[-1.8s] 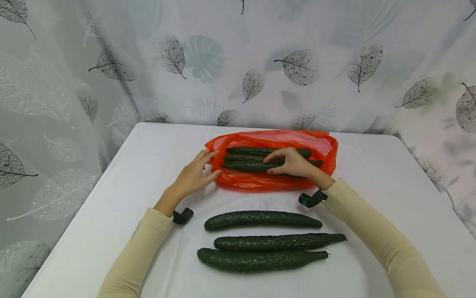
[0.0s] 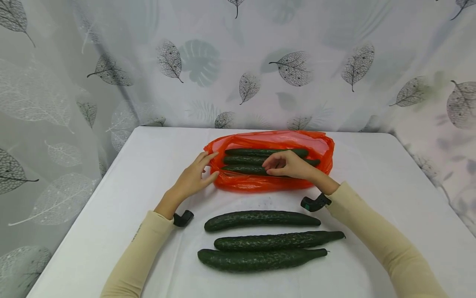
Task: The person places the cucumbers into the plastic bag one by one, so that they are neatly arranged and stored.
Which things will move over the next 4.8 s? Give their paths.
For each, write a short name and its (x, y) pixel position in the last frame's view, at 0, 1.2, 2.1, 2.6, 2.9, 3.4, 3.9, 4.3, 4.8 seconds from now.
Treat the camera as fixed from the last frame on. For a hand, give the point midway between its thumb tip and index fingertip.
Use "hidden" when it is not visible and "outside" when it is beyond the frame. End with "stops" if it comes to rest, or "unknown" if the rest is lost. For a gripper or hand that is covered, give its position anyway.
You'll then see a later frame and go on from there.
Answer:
arched dark green cucumber: (263, 217) (263, 217) (263, 217) (262, 216) (263, 216) (265, 210) (263, 203) (266, 195) (269, 182)
right hand: (268, 171) (264, 209) (263, 220) (264, 219) (265, 218) (266, 212) (266, 205) (269, 197) (272, 184)

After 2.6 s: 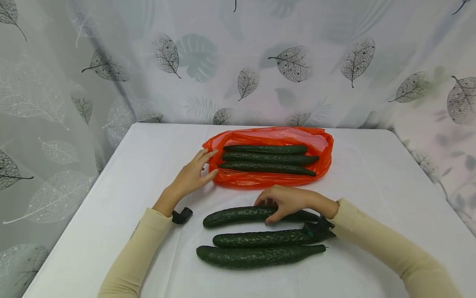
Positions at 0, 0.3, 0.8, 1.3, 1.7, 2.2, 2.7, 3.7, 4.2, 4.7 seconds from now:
arched dark green cucumber: (261, 214) (262, 213) (264, 207) (262, 200) (264, 193) (268, 180) (270, 168) (267, 155) (265, 151) (264, 149)
right hand: (262, 216) (264, 215) (265, 210) (265, 202) (268, 194) (271, 181) (274, 168) (270, 154) (266, 149) (266, 147)

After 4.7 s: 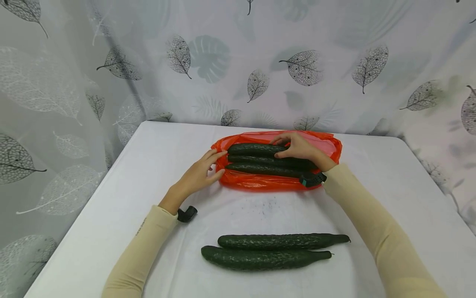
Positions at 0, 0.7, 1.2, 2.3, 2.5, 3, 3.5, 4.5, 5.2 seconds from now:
right hand: (274, 150) (275, 150) (277, 152) (282, 153) (281, 160) (281, 183) (279, 203) (278, 241) (273, 242)

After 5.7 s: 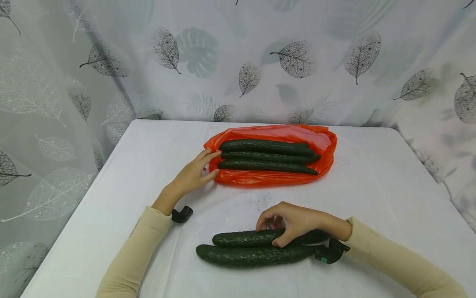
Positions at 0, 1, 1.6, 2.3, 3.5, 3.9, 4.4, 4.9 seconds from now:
straight bumpy green cucumber: (275, 237) (278, 215) (281, 199) (283, 176) (270, 163) (269, 160) stops
right hand: (268, 239) (271, 216) (277, 199) (280, 176) (263, 160) (260, 158) (254, 156) (254, 157)

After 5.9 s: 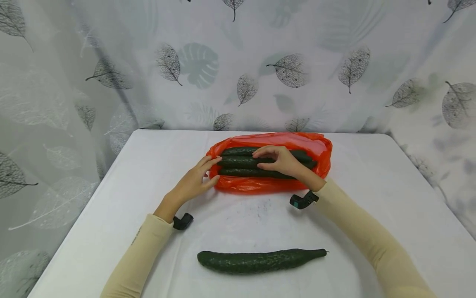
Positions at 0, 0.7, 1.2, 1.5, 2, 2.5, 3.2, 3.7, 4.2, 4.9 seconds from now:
thick curved green cucumber: (261, 262) (261, 262) (261, 262) (261, 262) (261, 262) (261, 263) (263, 261) (266, 248) (274, 220) (276, 186)
right hand: (258, 162) (258, 188) (256, 222) (261, 248) (260, 263) (253, 265) (255, 263) (261, 250) (267, 222) (273, 186)

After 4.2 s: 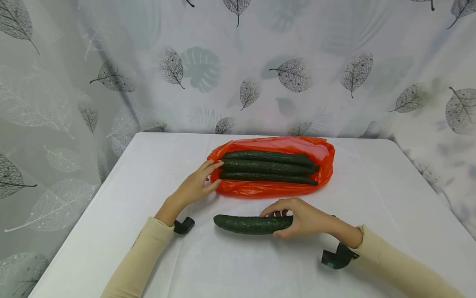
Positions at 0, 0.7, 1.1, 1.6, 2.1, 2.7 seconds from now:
thick curved green cucumber: (276, 224) (278, 190) (275, 179) (272, 171) (270, 160) (271, 158)
right hand: (269, 227) (276, 190) (275, 179) (268, 169) (267, 158) (266, 156)

